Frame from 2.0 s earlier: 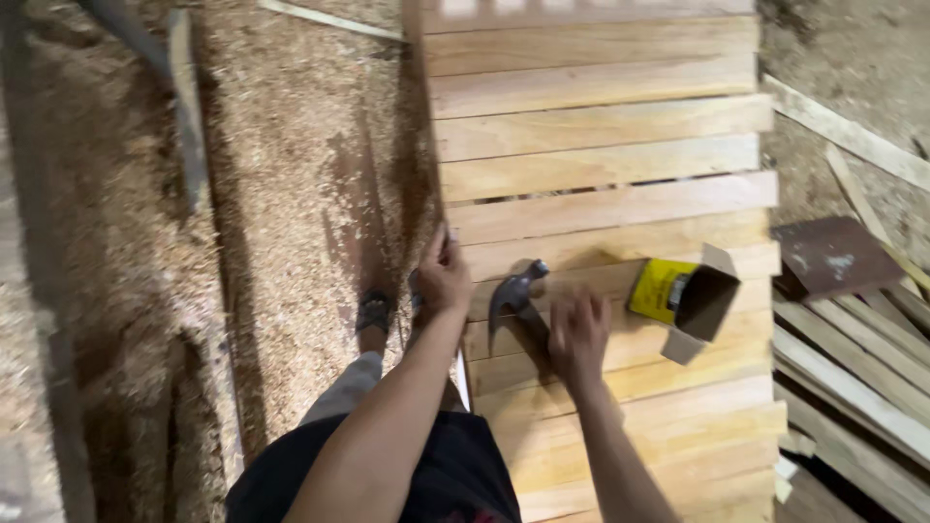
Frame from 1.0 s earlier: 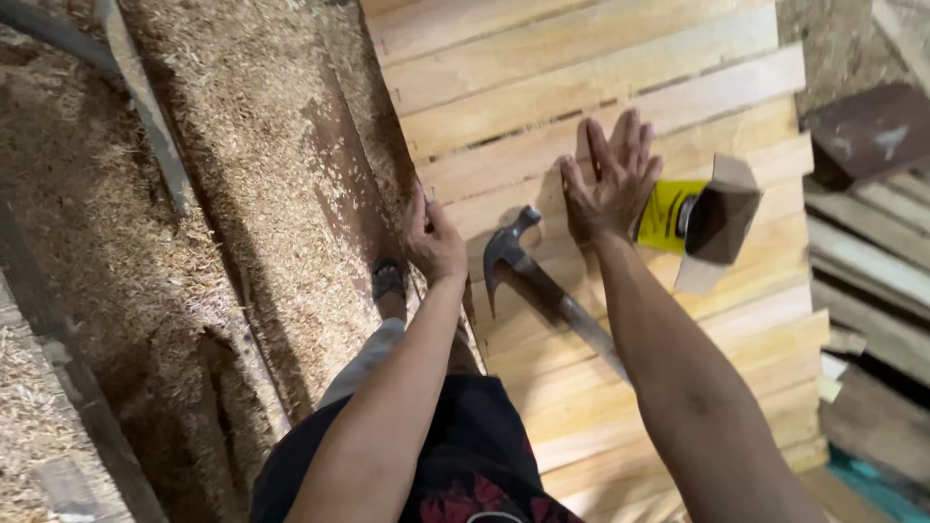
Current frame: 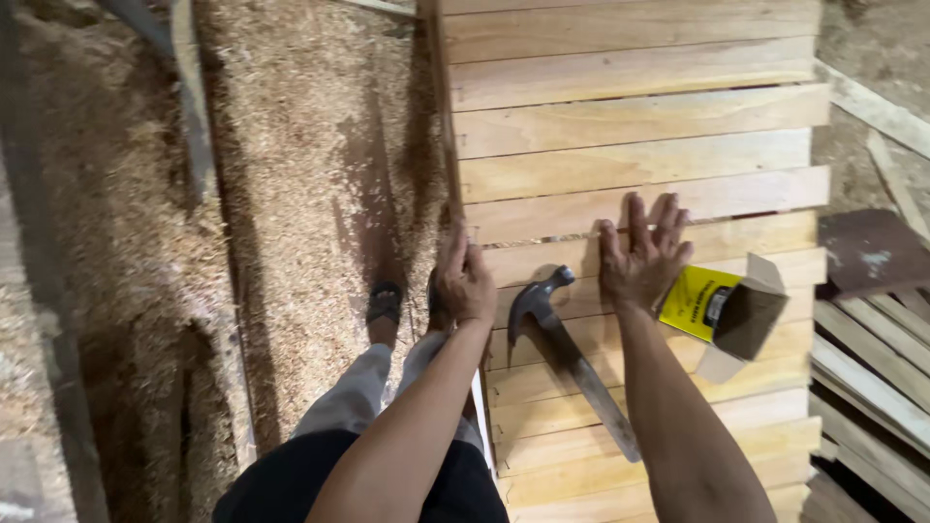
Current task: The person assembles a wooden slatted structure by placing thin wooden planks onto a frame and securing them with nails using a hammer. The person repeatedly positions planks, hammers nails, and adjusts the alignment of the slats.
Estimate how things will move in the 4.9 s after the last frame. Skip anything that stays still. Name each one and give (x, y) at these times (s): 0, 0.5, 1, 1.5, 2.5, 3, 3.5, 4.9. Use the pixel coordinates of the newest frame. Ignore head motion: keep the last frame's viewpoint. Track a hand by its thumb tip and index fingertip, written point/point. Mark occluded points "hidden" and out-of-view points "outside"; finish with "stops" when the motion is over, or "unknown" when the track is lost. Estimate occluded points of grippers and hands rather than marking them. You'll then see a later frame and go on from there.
claw hammer: (570, 360) (570, 360) (570, 360) (570, 360) (570, 360) (570, 360) (573, 311) (579, 394)
left hand: (472, 246)/(461, 222) (472, 247)/(463, 223) (474, 242)/(467, 218) (463, 248)/(461, 222) (474, 234)/(467, 223) (472, 226)/(467, 220) (474, 229)/(470, 221) (473, 255)/(461, 237)
right hand: (603, 224)/(634, 194) (602, 228)/(630, 197) (605, 225)/(630, 198) (603, 223)/(630, 194) (603, 220)/(629, 191) (581, 274)/(593, 265) (557, 324)/(556, 316) (643, 320)/(702, 322)

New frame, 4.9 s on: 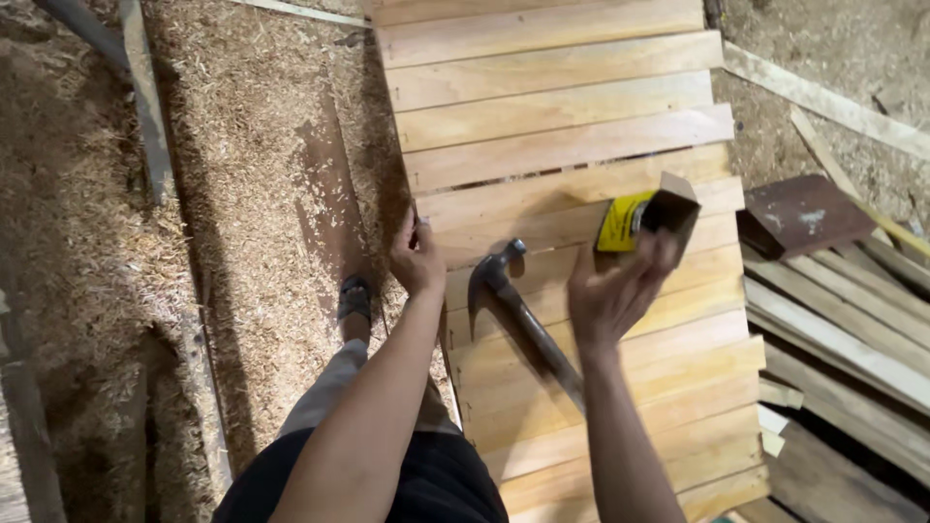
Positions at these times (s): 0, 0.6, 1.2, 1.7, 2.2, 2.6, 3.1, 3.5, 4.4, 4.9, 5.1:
yellow cardboard nail box: (648, 222) (639, 280) (646, 270) stops
left hand: (422, 217)/(410, 202) (420, 226)/(407, 205) (421, 223)/(407, 208) (424, 229)/(413, 218) (416, 225)/(407, 203) (409, 232)/(402, 212) (420, 226)/(409, 203) (418, 231)/(409, 207) (417, 234)/(408, 206) (427, 233)/(415, 208) (427, 232)/(414, 208)
right hand: (581, 253)/(631, 245) (632, 312)/(635, 304) (515, 208)/(545, 172) (517, 208)/(537, 179) (563, 182)/(599, 161) (617, 158)/(662, 157) (616, 152)/(647, 140) (614, 153)/(639, 138) (698, 139)/(734, 141) stops

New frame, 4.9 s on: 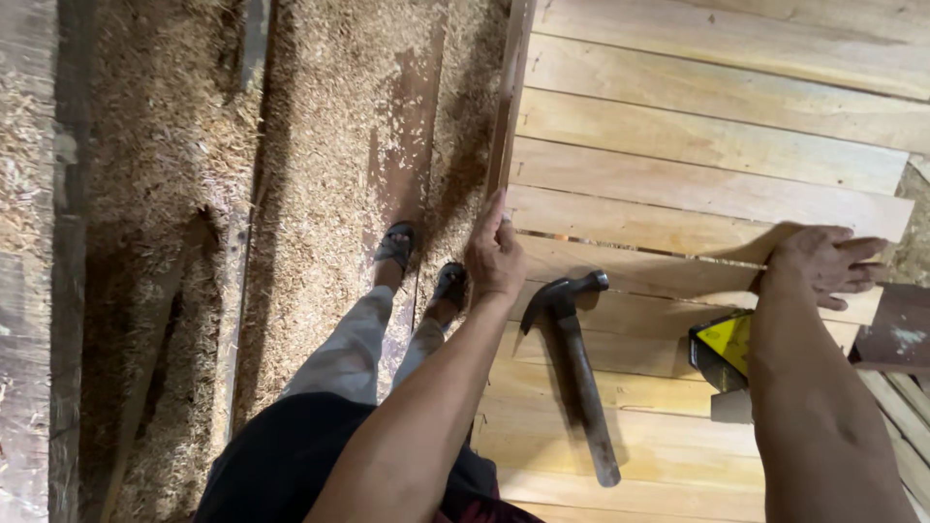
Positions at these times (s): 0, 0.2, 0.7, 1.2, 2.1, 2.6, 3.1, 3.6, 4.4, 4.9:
claw hammer: (578, 372) (578, 372) (578, 372) (578, 372) (580, 362) (592, 310) (593, 316) (566, 349) stops
yellow cardboard nail box: (725, 354) (725, 354) (725, 354) (725, 354) (725, 354) (725, 354) (725, 354) (725, 354) (756, 367) (711, 413)
left hand: (504, 221)/(501, 190) (503, 219)/(499, 189) (500, 218)/(497, 190) (501, 216)/(498, 190) (509, 205)/(507, 199) (505, 206)/(505, 197) (497, 217)/(497, 199) (490, 223)/(485, 198) (485, 237)/(479, 208) (482, 239)/(472, 206)
right hand: (848, 230)/(889, 241) (850, 230)/(889, 242) (844, 231)/(886, 241) (845, 229)/(880, 241) (562, 335)/(586, 332) (561, 334)/(554, 330) (577, 319)/(586, 328) (616, 303)/(674, 295) (716, 348)/(763, 358) (669, 429)/(676, 425)

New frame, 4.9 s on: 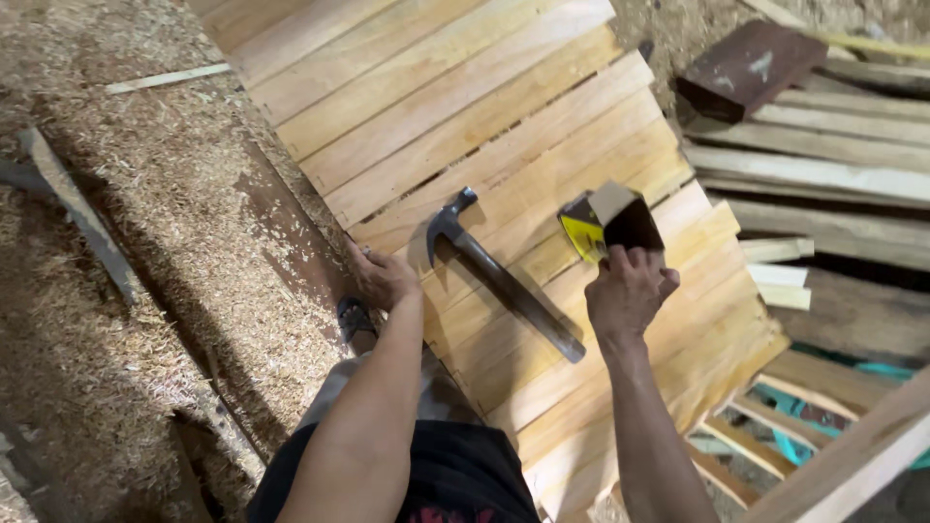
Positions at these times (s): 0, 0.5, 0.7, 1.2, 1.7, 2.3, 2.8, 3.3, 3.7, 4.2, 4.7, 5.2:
claw hammer: (498, 276) (498, 276) (498, 276) (507, 282) (540, 313) (545, 326) (545, 326) (545, 326) (545, 326) (545, 326) (545, 326) (544, 312)
yellow cardboard nail box: (610, 225) (618, 230) (614, 251) stops
left hand: (365, 251)/(341, 236) (364, 250)/(346, 238) (362, 249)/(343, 236) (360, 249)/(343, 237) (364, 247)/(341, 233) (370, 250)/(350, 235) (378, 245)/(354, 232) (376, 245)/(357, 235) (376, 246)/(357, 238) (375, 244)/(358, 237) (369, 238)/(360, 232) (378, 240)/(371, 232)
right hand: (603, 263)/(604, 256) (602, 261)/(607, 256) (595, 276)/(603, 267) (510, 307)/(521, 282) (524, 285)/(543, 269) (613, 76)/(653, 46) (604, 71)/(635, 50) (606, 70)/(636, 56) (603, 69)/(640, 41) (605, 71)/(642, 44) (521, 137)/(531, 109) (533, 311)/(553, 292)

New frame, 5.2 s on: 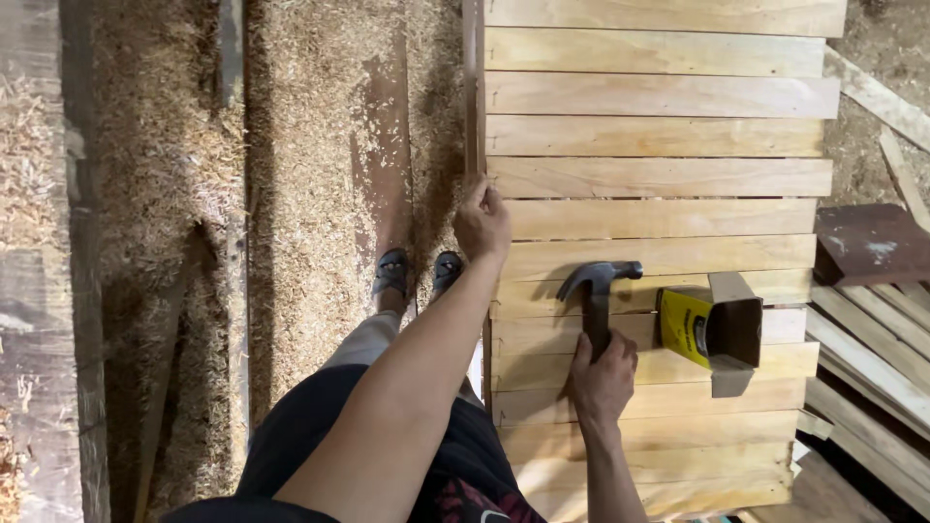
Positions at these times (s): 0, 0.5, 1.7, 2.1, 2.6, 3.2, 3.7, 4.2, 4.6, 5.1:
claw hammer: (597, 341) (578, 295) (551, 280) (549, 267) (549, 242) (582, 304) (575, 342) (578, 352) stops
left hand: (490, 187)/(485, 177) (492, 187)/(485, 171) (491, 191)/(481, 174) (491, 191)/(482, 173) (489, 192)/(482, 172) (478, 214)/(474, 192) (484, 230)/(473, 204) (487, 233)/(480, 212) (486, 239)/(477, 213) (485, 245)/(477, 220)
right hand: (582, 335)/(610, 330) (571, 286)/(583, 282) (547, 275)/(543, 270) (548, 256)/(539, 257) (548, 231)/(544, 231) (571, 304)/(579, 298) (582, 287)/(606, 270) (621, 219)/(650, 200) (621, 222)/(650, 202) (621, 227)/(649, 206)

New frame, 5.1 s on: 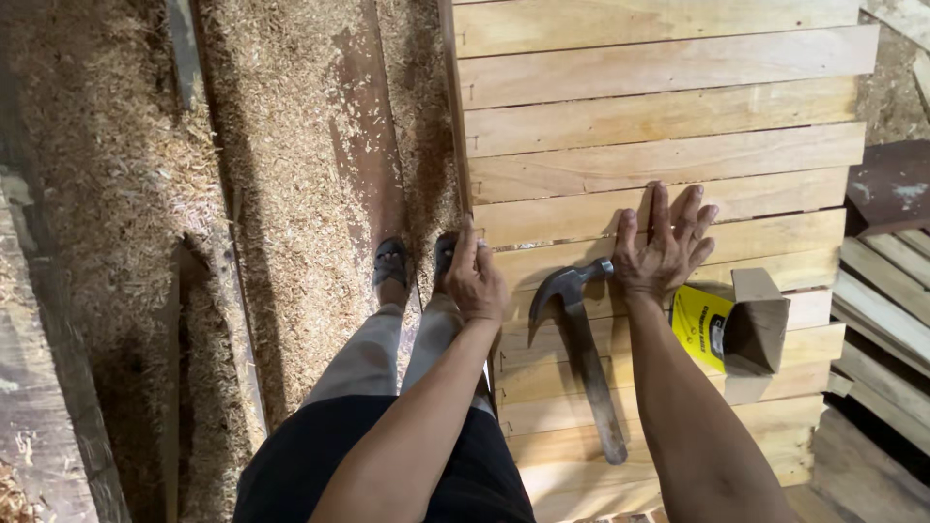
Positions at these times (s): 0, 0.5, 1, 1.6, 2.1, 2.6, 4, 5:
claw hammer: (584, 356) (584, 356) (584, 356) (584, 356) (584, 356) (584, 356) (571, 317) (600, 373)
left hand: (479, 244)/(468, 217) (478, 243)/(468, 216) (479, 243)/(467, 214) (479, 238)/(470, 211) (480, 240)/(471, 212) (468, 238)/(465, 217) (485, 225)/(481, 215) (482, 259)/(472, 232)
right hand: (626, 213)/(656, 185) (624, 213)/(654, 184) (626, 209)/(656, 181) (626, 209)/(656, 183) (626, 208)/(656, 182) (627, 200)/(655, 176) (566, 326)/(557, 321) (582, 361)/(608, 356)

